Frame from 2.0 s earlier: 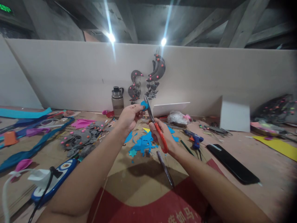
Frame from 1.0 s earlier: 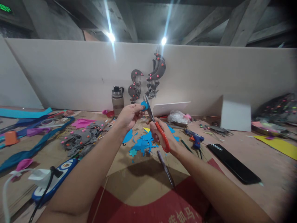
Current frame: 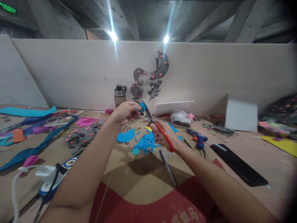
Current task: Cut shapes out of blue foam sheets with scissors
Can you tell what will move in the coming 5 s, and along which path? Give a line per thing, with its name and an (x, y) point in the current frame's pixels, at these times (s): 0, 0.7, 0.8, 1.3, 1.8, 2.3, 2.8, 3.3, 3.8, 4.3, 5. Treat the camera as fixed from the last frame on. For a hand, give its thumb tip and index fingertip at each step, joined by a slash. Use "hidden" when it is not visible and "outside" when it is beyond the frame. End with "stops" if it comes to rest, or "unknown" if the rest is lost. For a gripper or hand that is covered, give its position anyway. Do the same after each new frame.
scissors with red and yellow handles: (156, 124) (156, 125) (156, 125) (156, 124) (156, 124) (157, 125) (158, 122) (163, 117) (161, 117) (159, 120) (158, 121)
small blue foam crescent: (142, 107) (139, 110) (139, 110) (139, 111) (140, 111) (140, 111) (142, 113) (152, 118) (148, 107) stops
left hand: (143, 109)/(138, 110) (140, 111)/(135, 111) (140, 112)/(135, 112) (140, 112)/(136, 112) (140, 112)/(136, 113) (140, 113)/(137, 113) (142, 114)/(137, 115) (153, 127)/(152, 127) (149, 107)/(144, 110) (146, 107)/(142, 109) (146, 108)/(141, 110)
right hand: (148, 128)/(151, 129) (148, 129)/(157, 132) (149, 129)/(157, 132) (149, 129)/(157, 132) (149, 130)/(158, 132) (150, 131)/(156, 132) (149, 124)/(155, 127) (153, 123)/(156, 114) (154, 120)/(156, 121) (152, 122)/(151, 124) (151, 125)/(150, 125)

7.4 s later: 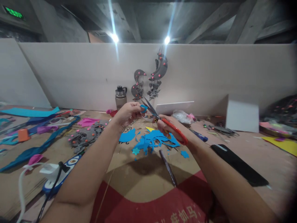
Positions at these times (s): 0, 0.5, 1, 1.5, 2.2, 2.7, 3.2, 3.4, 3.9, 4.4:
scissors with red and yellow handles: (161, 119) (172, 112) (152, 164) (145, 181) stops
small blue foam crescent: (144, 108) (153, 113) (143, 100) (160, 119) (177, 133) (187, 142) hidden hidden hidden hidden
large jagged blue foam scrap: hidden hidden hidden hidden hidden (160, 134) (160, 134) (158, 133) (153, 123) (149, 120)
left hand: (146, 110)/(141, 110) (155, 114)/(150, 114) (145, 100)/(143, 101) (163, 121)/(159, 120) (167, 125)/(162, 126) (156, 119)/(152, 121) unknown
right hand: (155, 122)/(158, 127) (160, 113)/(165, 109) (151, 164)/(150, 156) (168, 125)/(168, 122) (179, 137)/(179, 137) (187, 142)/(186, 141) (182, 136)/(179, 134) (176, 133)/(174, 128) (162, 125)/(164, 128) (164, 123)/(165, 128)

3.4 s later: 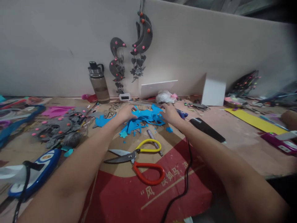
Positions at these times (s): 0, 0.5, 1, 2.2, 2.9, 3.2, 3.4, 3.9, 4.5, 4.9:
small blue foam crescent: hidden hidden hidden hidden (140, 93) (147, 90) (144, 92) (143, 95) stops
large jagged blue foam scrap: (145, 115) (138, 104) (134, 101) (135, 97) (124, 85) (127, 84) (135, 84) (144, 85) (140, 81) (142, 81)
left hand: (136, 118)/(137, 112) (136, 109)/(132, 107) (134, 102)/(130, 104) (132, 100)/(128, 101) (132, 96)/(125, 96) (130, 95)/(124, 94) (135, 96)/(131, 95) (144, 98)/(139, 97) (142, 94)/(136, 95) (144, 96)/(137, 96)
right hand: (161, 112)/(160, 108) (148, 106)/(150, 108) (150, 103)/(151, 108) (166, 117)/(164, 116) (142, 90)/(144, 92) (149, 89)/(150, 91) (147, 90)/(148, 91) (145, 93)/(145, 93) (148, 90)/(150, 87) (144, 95)/(145, 98)

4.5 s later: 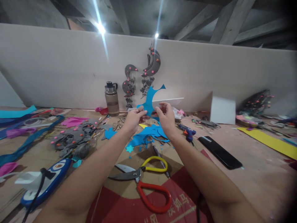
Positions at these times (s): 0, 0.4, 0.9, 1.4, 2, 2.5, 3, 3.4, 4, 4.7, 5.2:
scissors with red and yellow handles: (140, 177) (140, 177) (140, 177) (140, 177) (140, 177) (140, 177) (140, 177) (140, 177) (140, 177) (140, 178) (151, 152)
small blue foam crescent: (148, 109) (150, 110) (148, 115) (148, 114) (151, 108) (152, 108) (151, 108) (152, 107) (150, 106) (137, 101) (128, 95)
large jagged blue foam scrap: (149, 100) (151, 100) (145, 104) (149, 103) (154, 101) (155, 101) (155, 101) (157, 100) (154, 99) (140, 92) (130, 86)
left hand: (150, 111)/(145, 112) (152, 113)/(146, 113) (149, 113)/(145, 115) (150, 113)/(147, 114) (153, 111)/(149, 113) (154, 112)/(149, 114) (154, 113)/(148, 114) (153, 110)/(149, 112) (151, 109)/(147, 112) (139, 101)/(134, 104) (129, 96)/(125, 100)
right hand: (156, 108)/(157, 105) (151, 112)/(153, 114) (150, 117)/(152, 119) (150, 114)/(153, 117) (152, 110)/(154, 113) (152, 109)/(154, 113) (152, 109)/(153, 114) (154, 108)/(154, 112) (153, 107)/(153, 110) (152, 181)/(138, 171) (158, 165)/(147, 153)

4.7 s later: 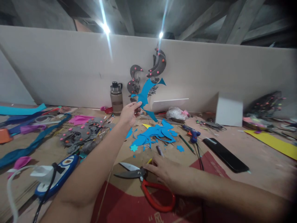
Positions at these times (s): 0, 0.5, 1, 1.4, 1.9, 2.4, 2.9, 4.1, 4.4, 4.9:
scissors with red and yellow handles: (144, 177) (155, 152) (149, 178) (156, 159) (160, 110) (152, 116) (152, 117) stops
small blue foam crescent: (142, 101) (133, 95) (119, 89) (117, 87) (134, 90) (138, 93) (141, 95) (142, 96) (144, 97) (144, 98)
large jagged blue foam scrap: (145, 93) (135, 86) (119, 78) (116, 75) (133, 77) (137, 81) (141, 84) (143, 84) (146, 84) (147, 85)
left hand: (144, 102)/(139, 104) (135, 96)/(131, 100) (119, 89)/(114, 92) (117, 88)/(112, 91) (134, 90)/(131, 97) (139, 93)/(135, 98) (143, 95)/(139, 100) (144, 97)/(140, 101) (145, 99)/(141, 103) (146, 100)/(142, 104)
right hand: (156, 180)/(142, 170) (163, 165)/(152, 152) (157, 172)/(146, 173) (159, 175)/(151, 152) (154, 119)/(155, 106) (145, 121)/(146, 115) (145, 120)/(149, 123) (145, 122)/(149, 125) (145, 121)/(148, 123) (146, 121)/(150, 124)

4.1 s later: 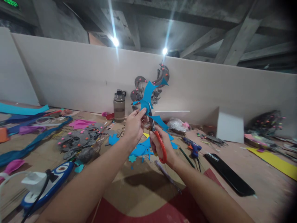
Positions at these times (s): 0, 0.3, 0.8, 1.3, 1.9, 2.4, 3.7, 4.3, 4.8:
small blue foam crescent: (146, 107) (147, 107) (147, 108) (147, 108) (144, 108) (146, 111) (133, 121) (138, 126) (147, 134)
large jagged blue foam scrap: (148, 95) (151, 96) (152, 97) (154, 97) (153, 100) (158, 103) (143, 125) (149, 144) (149, 144)
left hand: (147, 107)/(143, 111) (149, 109)/(144, 113) (149, 110)/(145, 114) (148, 110)/(144, 111) (146, 111)/(142, 113) (149, 113)/(144, 115) (133, 123)/(129, 122) (140, 128)/(137, 127) (145, 136)/(146, 133)
right hand: (147, 132)/(150, 135) (147, 132)/(149, 133) (148, 131)/(151, 135) (149, 130)/(153, 138) stops

